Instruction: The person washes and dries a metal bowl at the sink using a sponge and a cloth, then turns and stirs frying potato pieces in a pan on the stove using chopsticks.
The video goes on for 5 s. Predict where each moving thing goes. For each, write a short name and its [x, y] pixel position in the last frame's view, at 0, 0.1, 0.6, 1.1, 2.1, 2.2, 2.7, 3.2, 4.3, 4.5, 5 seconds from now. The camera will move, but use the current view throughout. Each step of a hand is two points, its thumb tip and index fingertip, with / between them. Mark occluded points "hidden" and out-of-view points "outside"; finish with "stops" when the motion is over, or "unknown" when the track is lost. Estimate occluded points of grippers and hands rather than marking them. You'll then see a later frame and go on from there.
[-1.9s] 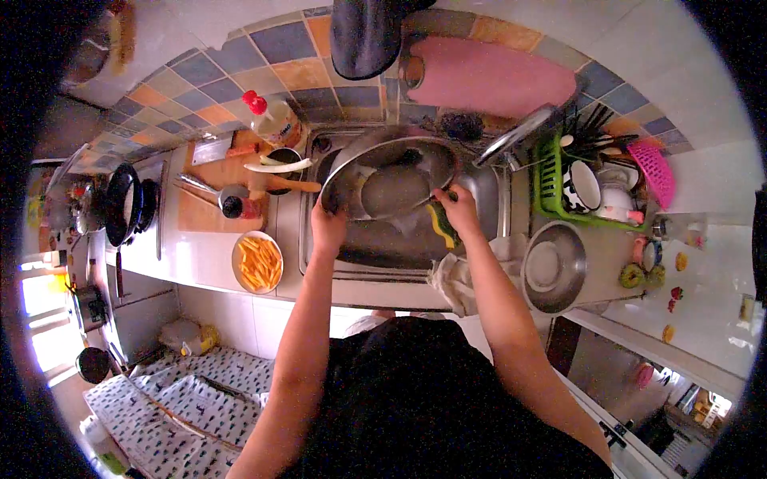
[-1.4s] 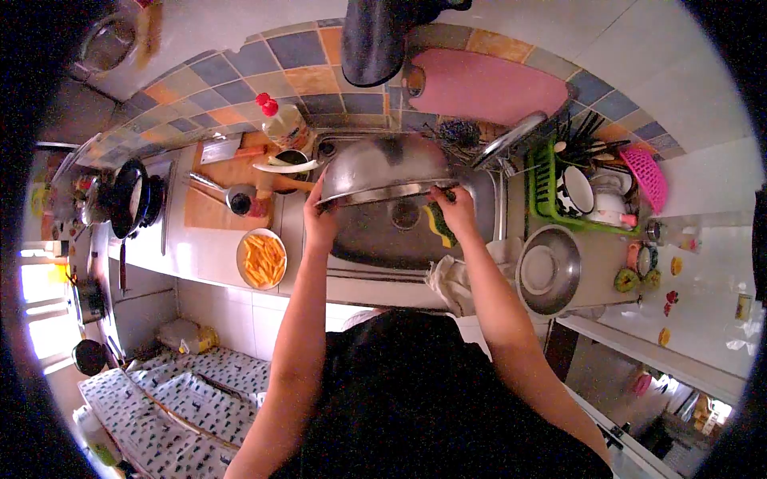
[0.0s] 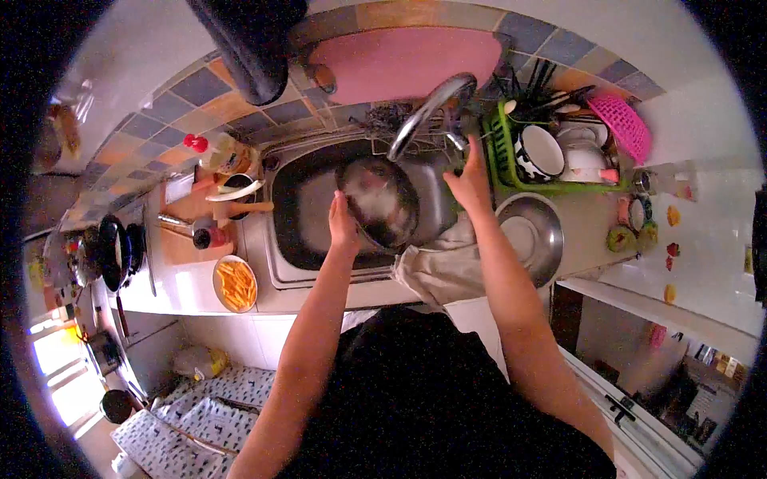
large steel bowl: [378, 202] [389, 201] [401, 193] [400, 194] [372, 201] [371, 196] [367, 194] [354, 194] [370, 194] [370, 193] [364, 199]
yellow and green sponge: hidden hidden hidden [447, 174] [416, 233] [399, 234] [416, 237] [431, 199] [424, 109] stops
left hand: [338, 191]/[352, 185] [348, 186]/[362, 182] [363, 180]/[378, 173] [361, 181]/[375, 175] [332, 186]/[349, 189] [346, 187]/[355, 189] [391, 226]/[374, 207] [345, 235]/[344, 232] [355, 235]/[356, 231] [357, 238]/[358, 233] [349, 235]/[346, 227]
right hand: [447, 171]/[475, 137] [452, 165]/[481, 130] [451, 171]/[480, 140] [442, 182]/[459, 159] [413, 189]/[397, 195] [397, 190]/[388, 196] [411, 205]/[415, 209] [413, 196]/[422, 197] [429, 120]/[438, 104] [419, 128]/[420, 111] [418, 195]/[425, 183]

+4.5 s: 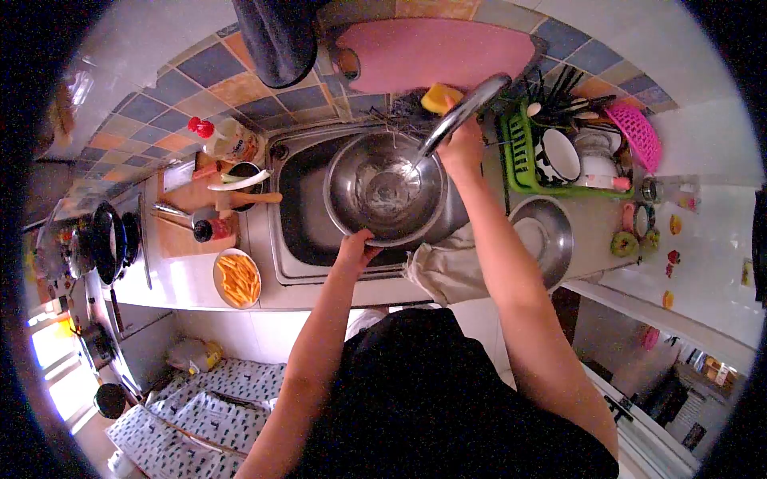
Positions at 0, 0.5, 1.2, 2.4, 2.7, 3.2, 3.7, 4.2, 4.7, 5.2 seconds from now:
large steel bowl: [386, 188] [381, 194] [395, 190] [375, 197] [388, 200] [389, 196] [401, 191] [415, 189] [411, 178] [406, 188]
shallow steel bowl: [539, 243] [539, 243] [539, 243] [539, 243] [539, 243] [539, 243] [539, 243] [530, 244] [482, 230] [409, 203]
left hand: [370, 234]/[371, 229] [364, 232]/[360, 223] [377, 229]/[380, 227] [342, 223]/[339, 219] [355, 221]/[350, 218] [357, 226]/[349, 211] [366, 222]/[361, 205] [377, 217]/[374, 204] [376, 207]/[374, 199] [371, 216]/[369, 192]
right hand: [445, 125]/[447, 107] [438, 193]/[446, 181] [476, 166]/[495, 145] [415, 219]/[421, 219] [424, 216]/[428, 215] [444, 213]/[447, 198] [502, 244]/[488, 232] [499, 258]/[494, 245] [438, 259]/[432, 259] [395, 223]/[391, 220]

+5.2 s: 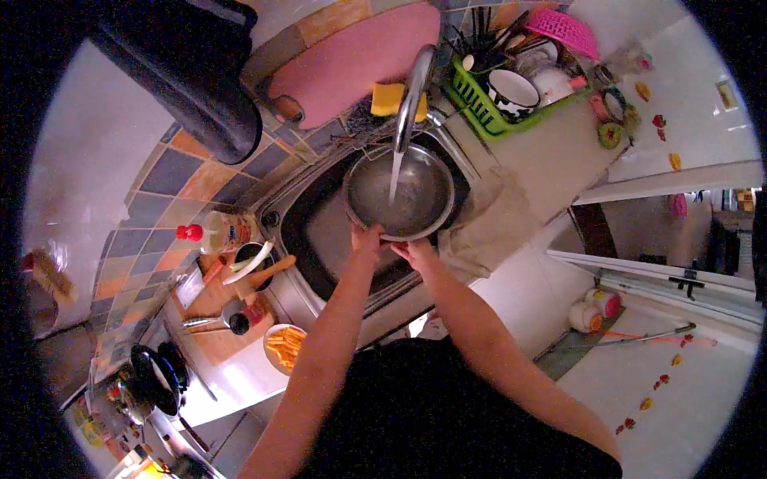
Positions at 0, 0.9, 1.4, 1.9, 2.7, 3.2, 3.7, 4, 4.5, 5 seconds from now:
large steel bowl: [398, 192] [395, 192] [384, 199] [381, 213] [386, 212] [371, 218] [367, 215] [359, 208] [344, 212] [351, 231]
left hand: [380, 233]/[367, 213] [386, 234]/[370, 224] [370, 242]/[358, 233] [359, 251]/[343, 237] [364, 247]/[346, 237] [355, 247]/[329, 231] [357, 226]/[336, 200] [378, 223]/[363, 194] [372, 237]/[358, 205] [297, 271]/[281, 256]
right hand: [405, 227]/[400, 227] [434, 118]/[449, 100] [425, 199]/[437, 180] [423, 219]/[423, 214] [429, 220]/[427, 207] [410, 227]/[406, 219] [398, 241]/[394, 233] [386, 246]/[379, 239] [373, 255]/[362, 249] [404, 251]/[406, 242]

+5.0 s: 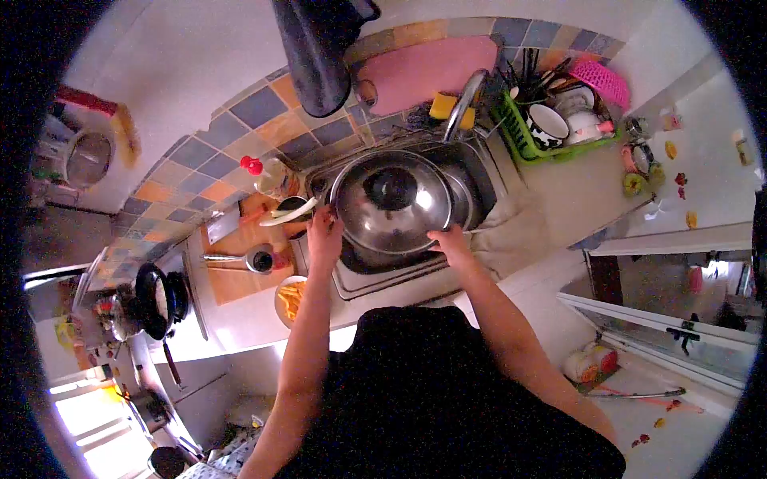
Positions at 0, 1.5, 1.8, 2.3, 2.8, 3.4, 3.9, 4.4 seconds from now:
large steel bowl: [391, 201] [422, 223] [409, 217] [355, 224] [375, 248] [362, 219] [340, 207] [367, 227]
off-white dish cloth: [506, 237] [487, 239] [484, 231] [396, 218] [360, 220] [425, 191] [380, 188] [424, 214]
left hand: [336, 220]/[327, 204] [396, 235]/[398, 226] [386, 229]/[390, 213] [352, 227]/[365, 212] [350, 233]/[371, 234] [295, 245]/[315, 233] [308, 233]/[326, 225] [310, 259]/[330, 254]
right hand: [430, 232]/[433, 227] [487, 261]/[496, 246] [500, 218]/[495, 210] [411, 164]/[396, 133] [355, 220]/[344, 187] [419, 170]/[399, 164] [365, 240]/[380, 201] [405, 167]/[404, 166]

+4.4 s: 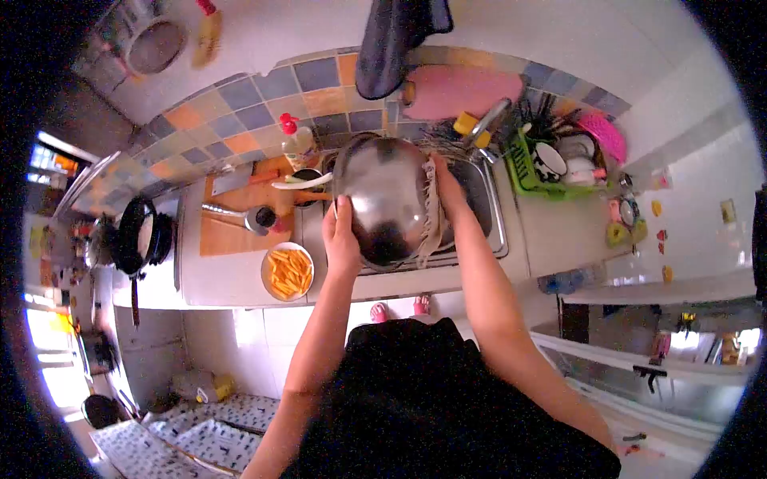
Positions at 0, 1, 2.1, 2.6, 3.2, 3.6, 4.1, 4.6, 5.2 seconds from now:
large steel bowl: [383, 199] [563, 223] [589, 228] stops
off-white dish cloth: [431, 206] [531, 286] [561, 292] [541, 252] [488, 251] [407, 297] [384, 284] [393, 275] [393, 275]
grey and yellow towel: [395, 42] [395, 42] [395, 42] [395, 42] [395, 42] [395, 42] [395, 42] [395, 42] [429, 5]
left hand: [338, 199]/[355, 201] [558, 265]/[563, 261] [583, 254]/[593, 245] [565, 236]/[567, 230] [510, 287]/[503, 272] [390, 322]/[386, 311] [341, 305]/[323, 288] [369, 153]/[355, 123] [422, 35]/[408, 26]
right hand: [430, 157]/[425, 160] [557, 268]/[546, 261] [585, 288]/[576, 276] [562, 251]/[544, 249] [505, 233]/[486, 238] [435, 263]/[436, 259] [422, 254]/[426, 262] [419, 67]/[446, 55] [511, 26]/[464, 1]

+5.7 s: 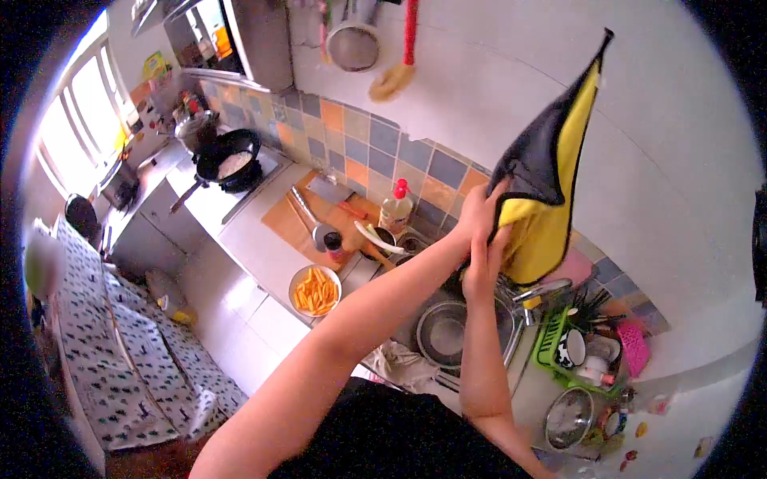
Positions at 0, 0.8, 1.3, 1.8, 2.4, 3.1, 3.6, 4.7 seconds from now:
grey and yellow towel: [542, 186] [525, 159] stops
wooden chopsticks: [298, 214] [298, 214] [298, 214] [295, 203] [292, 214] [239, 222] [234, 225] [219, 160]
round stove knob: hidden [203, 183] [203, 183] [203, 183] [203, 183] [203, 183] [212, 193] [183, 161]
left hand: [507, 180]/[503, 190] [202, 269]/[205, 258] [202, 236]/[208, 230] [217, 209]/[223, 206] [188, 182]/[194, 177] [192, 185]/[194, 190] [214, 194]/[218, 196] [180, 169]/[182, 168]
right hand: [476, 232]/[499, 212] [253, 246]/[255, 240] [287, 220]/[295, 207] [293, 217]/[306, 205] [283, 221]/[288, 223] [226, 223]/[231, 227] [225, 223]/[233, 216] [213, 152]/[214, 155]

